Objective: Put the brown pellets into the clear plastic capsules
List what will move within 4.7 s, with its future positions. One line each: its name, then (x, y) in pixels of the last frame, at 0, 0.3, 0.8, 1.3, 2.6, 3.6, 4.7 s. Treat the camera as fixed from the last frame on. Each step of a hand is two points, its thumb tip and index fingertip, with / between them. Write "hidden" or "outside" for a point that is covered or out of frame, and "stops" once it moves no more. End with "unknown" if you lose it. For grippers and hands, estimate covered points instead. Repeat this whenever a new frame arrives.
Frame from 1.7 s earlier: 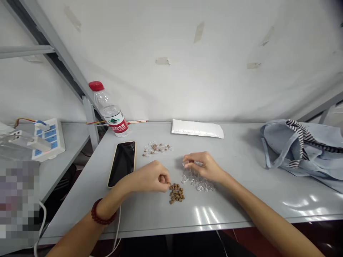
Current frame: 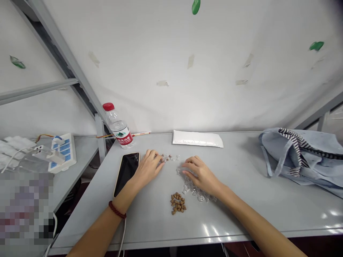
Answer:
left hand: (163, 162)/(163, 161) (163, 163)/(163, 165) (164, 164)/(163, 165) (171, 170)/(171, 168) (169, 177)/(166, 178) (163, 180)/(163, 184) (150, 168)/(153, 169)
right hand: (185, 171)/(180, 168) (172, 171)/(170, 158) (164, 174)/(169, 153) (172, 163)/(170, 152) (175, 170)/(171, 174) (181, 166)/(179, 168) (178, 169)/(176, 169)

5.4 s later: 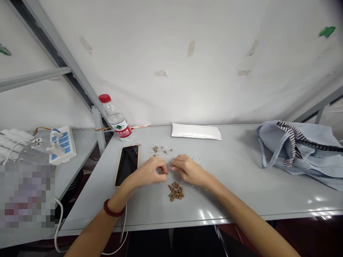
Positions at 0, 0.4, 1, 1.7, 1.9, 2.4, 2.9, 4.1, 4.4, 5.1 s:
clear plastic capsule: (169, 168) (180, 155) hidden hidden hidden hidden hidden hidden hidden hidden
clear plastic capsule: hidden hidden hidden hidden (152, 146) (166, 154) (170, 159) hidden hidden hidden
left hand: (163, 175)/(165, 177) (165, 170)/(167, 171) (141, 147)/(142, 143) (146, 146)/(147, 145) (152, 146)/(153, 144) (167, 156)/(166, 155) (169, 158)/(165, 164) (165, 160)/(167, 155) (162, 157)/(165, 157) (168, 166)/(169, 169)
right hand: (174, 166)/(172, 170) (183, 156)/(179, 156) (181, 160)/(179, 161) (165, 162)/(161, 162) (173, 161)/(168, 164) (179, 156)/(171, 159) (174, 162)/(174, 165) (184, 163)/(179, 163) (181, 160)/(173, 156) (179, 158)/(180, 160)

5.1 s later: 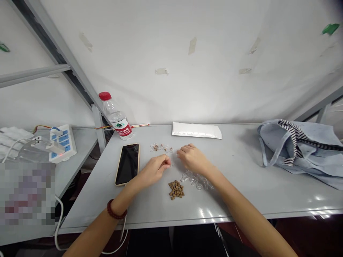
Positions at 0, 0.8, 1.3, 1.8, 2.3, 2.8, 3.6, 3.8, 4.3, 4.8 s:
clear plastic capsule: hidden hidden hidden (165, 150) (168, 153) (170, 156) hidden hidden hidden hidden
left hand: (168, 165)/(170, 167) (163, 157)/(166, 158) (165, 154)/(164, 158) (165, 155)/(164, 158) (169, 157)/(168, 157) (169, 158)/(168, 159) (166, 157)/(167, 155) (167, 160)/(169, 158) (169, 161)/(169, 161) (168, 160)/(168, 161)
right hand: (179, 156)/(180, 159) (167, 166)/(163, 163) (170, 151)/(166, 146) (174, 151)/(168, 151) (172, 155)/(165, 152) (172, 155)/(169, 157) (174, 173)/(172, 174) (177, 182)/(172, 184) (180, 153)/(174, 154) (169, 147)/(163, 141)

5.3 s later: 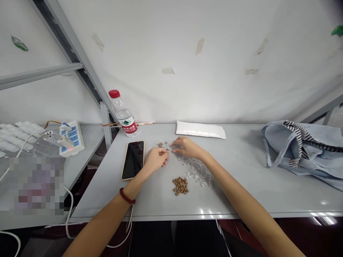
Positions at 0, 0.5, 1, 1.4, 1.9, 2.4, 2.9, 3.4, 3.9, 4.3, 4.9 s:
clear plastic capsule: (170, 148) (171, 148) (176, 156) (187, 145) hidden hidden hidden hidden hidden hidden hidden
clear plastic capsule: hidden hidden hidden hidden hidden (160, 147) (167, 150) (176, 156) (181, 159) (189, 151) hidden
left hand: (169, 155)/(170, 156) (170, 151)/(171, 153) (176, 156)/(173, 164) (175, 186)/(168, 185) (166, 153)/(164, 157) (160, 150)/(161, 149) (167, 152)/(170, 148) (177, 155)/(174, 153) (177, 155)/(174, 155) (178, 190)/(176, 186) (175, 185)/(164, 183)
right hand: (174, 150)/(171, 147) (175, 149)/(173, 152) (180, 154)/(176, 158) (191, 146)/(188, 148) (187, 156)/(186, 157) (187, 154)/(185, 157) (178, 158)/(174, 159) (178, 162)/(175, 165) (183, 160)/(193, 167) (191, 153)/(196, 159) (188, 155)/(198, 162)

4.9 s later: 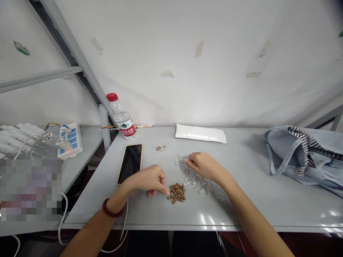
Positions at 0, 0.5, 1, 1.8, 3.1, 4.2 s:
clear plastic capsule: hidden hidden (172, 151) (175, 158) (182, 159) hidden
left hand: (172, 193)/(160, 190) (166, 151)/(169, 147) (173, 152)/(173, 150) (176, 156)/(177, 154) (170, 180)/(171, 178) (164, 159)/(165, 161)
right hand: (187, 160)/(197, 169) (185, 160)/(198, 167) (181, 157)/(178, 157) (175, 160)/(170, 159) (183, 162)/(183, 162) (177, 162)/(172, 152)

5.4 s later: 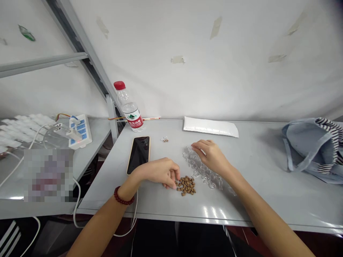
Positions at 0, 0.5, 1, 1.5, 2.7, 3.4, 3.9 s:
clear plastic capsule: hidden hidden (173, 145) (182, 152) hidden hidden hidden
clear plastic capsule: hidden hidden hidden hidden (180, 154) (184, 153) (191, 153)
left hand: (176, 189)/(177, 184) (165, 145)/(166, 140) (175, 145)/(173, 145) (185, 150)/(181, 150) (175, 153)/(180, 155) (184, 154)/(182, 152) (182, 166)/(179, 165)
right hand: (195, 147)/(191, 149) (198, 152)/(195, 155) (187, 156)/(183, 149) (183, 155)/(179, 155) (189, 154)/(183, 147) (188, 157)/(184, 155) (192, 154)/(191, 153)

